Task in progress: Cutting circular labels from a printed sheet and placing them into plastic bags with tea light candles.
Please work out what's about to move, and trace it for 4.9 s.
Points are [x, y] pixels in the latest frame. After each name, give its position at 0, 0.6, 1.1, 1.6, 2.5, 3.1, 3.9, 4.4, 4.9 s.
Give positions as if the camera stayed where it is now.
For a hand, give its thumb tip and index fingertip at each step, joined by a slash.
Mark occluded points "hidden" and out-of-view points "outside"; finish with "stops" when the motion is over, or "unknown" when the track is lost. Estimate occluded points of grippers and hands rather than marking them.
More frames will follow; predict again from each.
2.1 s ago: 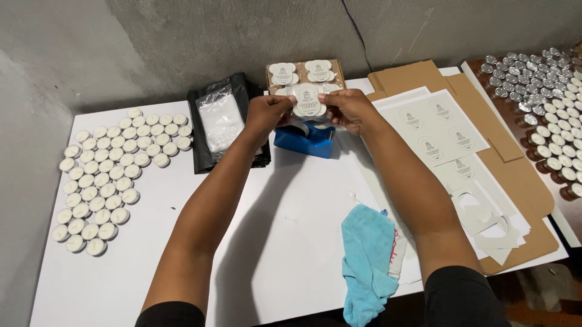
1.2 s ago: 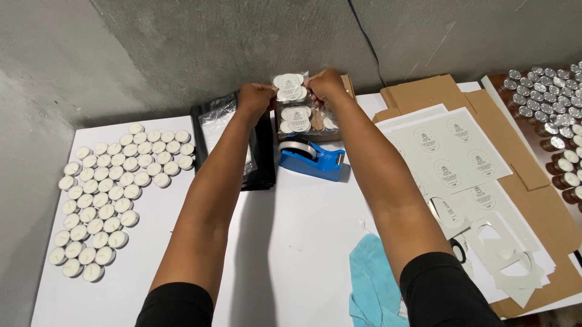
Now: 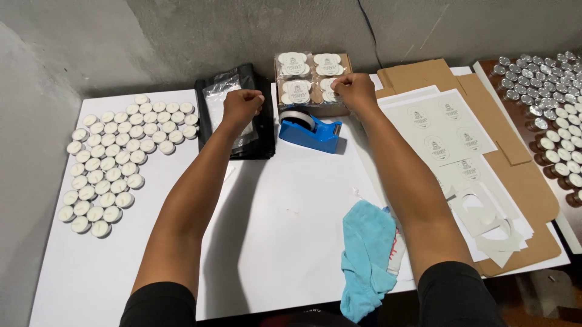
black-handled scissors: [429, 202] [429, 202] [429, 202] [429, 202] [427, 205] [423, 206] [433, 203] [435, 203] [397, 198]
printed label sheet: [438, 133] [438, 133] [438, 133] [438, 133] [419, 136] [437, 140] [441, 130] [402, 119] [322, 124]
left hand: [261, 98]/[261, 94] [280, 174]/[281, 167] [266, 217]/[267, 208] [323, 195]/[324, 187] [386, 168]/[375, 163] [399, 174]/[382, 160] [389, 164]/[387, 160] [346, 157]/[345, 151] [270, 176]/[269, 170]
right hand: [336, 86]/[334, 84] [362, 166]/[359, 160] [405, 212]/[413, 198] [436, 195]/[435, 191] [422, 218]/[435, 208] [422, 218]/[430, 206] [426, 221]/[435, 209] [428, 219]/[435, 205] [395, 214]/[399, 198]

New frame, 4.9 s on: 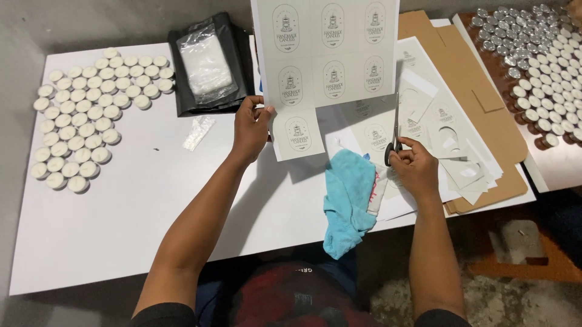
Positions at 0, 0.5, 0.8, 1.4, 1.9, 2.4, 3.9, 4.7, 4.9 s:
black-handled scissors: [396, 139] [336, 143] [317, 147] [288, 171] [293, 171] [307, 172] [268, 168] [275, 169] [275, 168]
printed label sheet: [327, 59] [245, 76] [208, 97] [182, 103] [179, 112] [219, 116] [225, 116] [230, 119] [229, 119]
left hand: [270, 108]/[269, 103] [206, 140]/[204, 135] [182, 162]/[180, 156] [188, 172]/[184, 166] [234, 172]/[219, 168] [260, 165]/[255, 165] [275, 167]/[270, 163] stops
right hand: [392, 158]/[397, 143] [358, 157]/[359, 140] [347, 160]/[346, 143] [334, 178]/[328, 160] [332, 187]/[327, 168] [330, 192]/[329, 175] [292, 195]/[287, 189] stops

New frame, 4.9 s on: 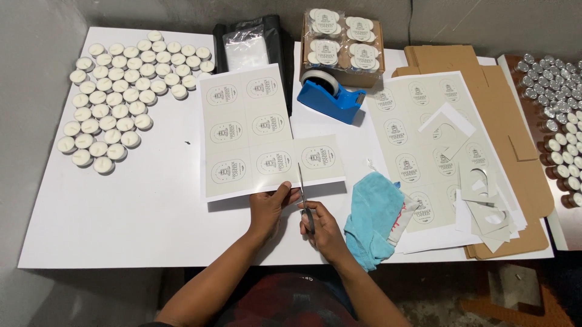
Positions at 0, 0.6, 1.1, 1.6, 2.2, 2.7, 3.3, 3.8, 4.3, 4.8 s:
left hand: [288, 188]/[281, 179] [290, 188]/[283, 179] [289, 189]/[283, 180] [288, 189]/[282, 181] [289, 186]/[288, 184] [290, 193]/[288, 191] [292, 198]/[289, 196] stops

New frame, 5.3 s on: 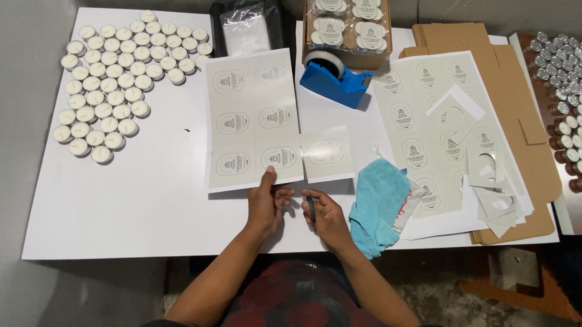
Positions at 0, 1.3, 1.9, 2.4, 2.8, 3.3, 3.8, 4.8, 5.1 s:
black-handled scissors: [308, 192] [320, 188] [319, 187] [318, 187] [319, 188] [318, 188] [317, 188] [315, 188] [337, 177]
printed label sheet: [258, 125] [259, 121] [258, 117] [257, 115] [262, 120] [262, 121] [258, 123] [250, 128] [234, 132]
left hand: [272, 172]/[282, 181] [280, 186]/[290, 202] [278, 187]/[289, 203] [278, 186]/[288, 203] [280, 187]/[291, 206] [281, 189]/[290, 207] [280, 188]/[289, 205] [273, 189]/[279, 199] [256, 189]/[258, 195]
right hand: [302, 202]/[300, 194] [311, 199]/[320, 189] [310, 199]/[320, 187] [309, 200]/[321, 190] [311, 203]/[317, 204] [311, 203]/[318, 199] [310, 201]/[316, 198] [309, 198]/[316, 196] [339, 197]/[341, 188]

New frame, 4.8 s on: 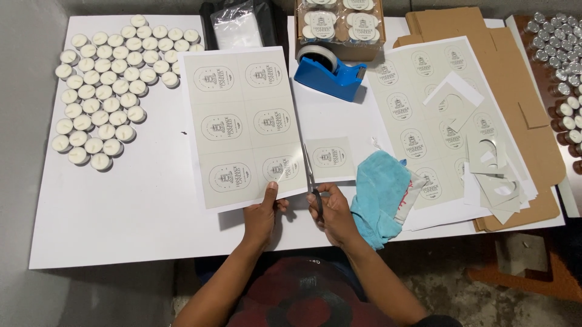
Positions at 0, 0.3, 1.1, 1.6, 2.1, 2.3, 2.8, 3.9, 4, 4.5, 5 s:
black-handled scissors: [314, 183] [336, 172] [343, 172] [343, 172] [343, 172] [343, 172] [343, 172] [342, 168] [344, 169] [350, 158] [344, 149]
printed label sheet: [246, 127] [230, 132] [261, 128] [302, 136] [444, 87] [468, 94] [457, 112] stops
single square label piece: [330, 159] [330, 159] [330, 159] [330, 159] [330, 159] [330, 159] [330, 159] [314, 161] [309, 163] [299, 170] [294, 168]
left hand: [273, 187]/[280, 197] [256, 187]/[259, 194] [245, 194]/[243, 189] [234, 173]/[235, 181] [236, 169]/[242, 169] [238, 170]/[243, 171] [292, 166]/[284, 149] [302, 172]/[295, 139] [296, 175]/[291, 141] [287, 181]/[284, 146] [292, 187]/[272, 144]
right hand: [309, 194]/[316, 191] [340, 191]/[341, 182] [362, 121]/[358, 116] [366, 119]/[366, 112] [505, 102]/[506, 96] [526, 112]/[526, 108] [513, 123]/[523, 123] [343, 179]/[347, 163] [346, 178]/[350, 163] [355, 170]/[356, 158] [342, 159]/[347, 154]

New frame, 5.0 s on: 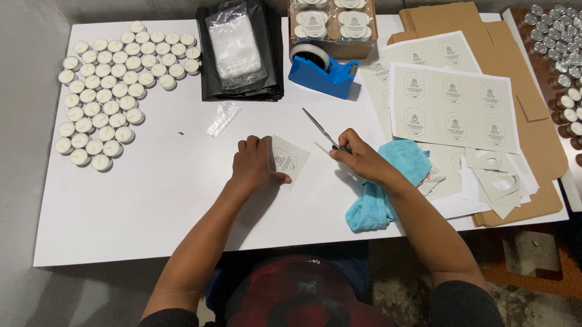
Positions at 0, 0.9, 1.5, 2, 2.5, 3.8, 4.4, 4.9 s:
black-handled scissors: [331, 140] [310, 151] [311, 173] [325, 159] [313, 159] stops
single square label piece: [286, 162] [282, 166] [270, 140] [268, 131] [279, 123] [286, 126] stops
left hand: [287, 182]/[267, 141] [281, 168]/[279, 153] [270, 145]/[268, 141] [267, 135]/[266, 132] [279, 127]/[278, 124] [285, 131]/[284, 129] stops
right hand: [336, 153]/[341, 148] [308, 173]/[311, 150] [306, 191]/[310, 178] [325, 176]/[325, 158] [310, 177]/[308, 170] stops

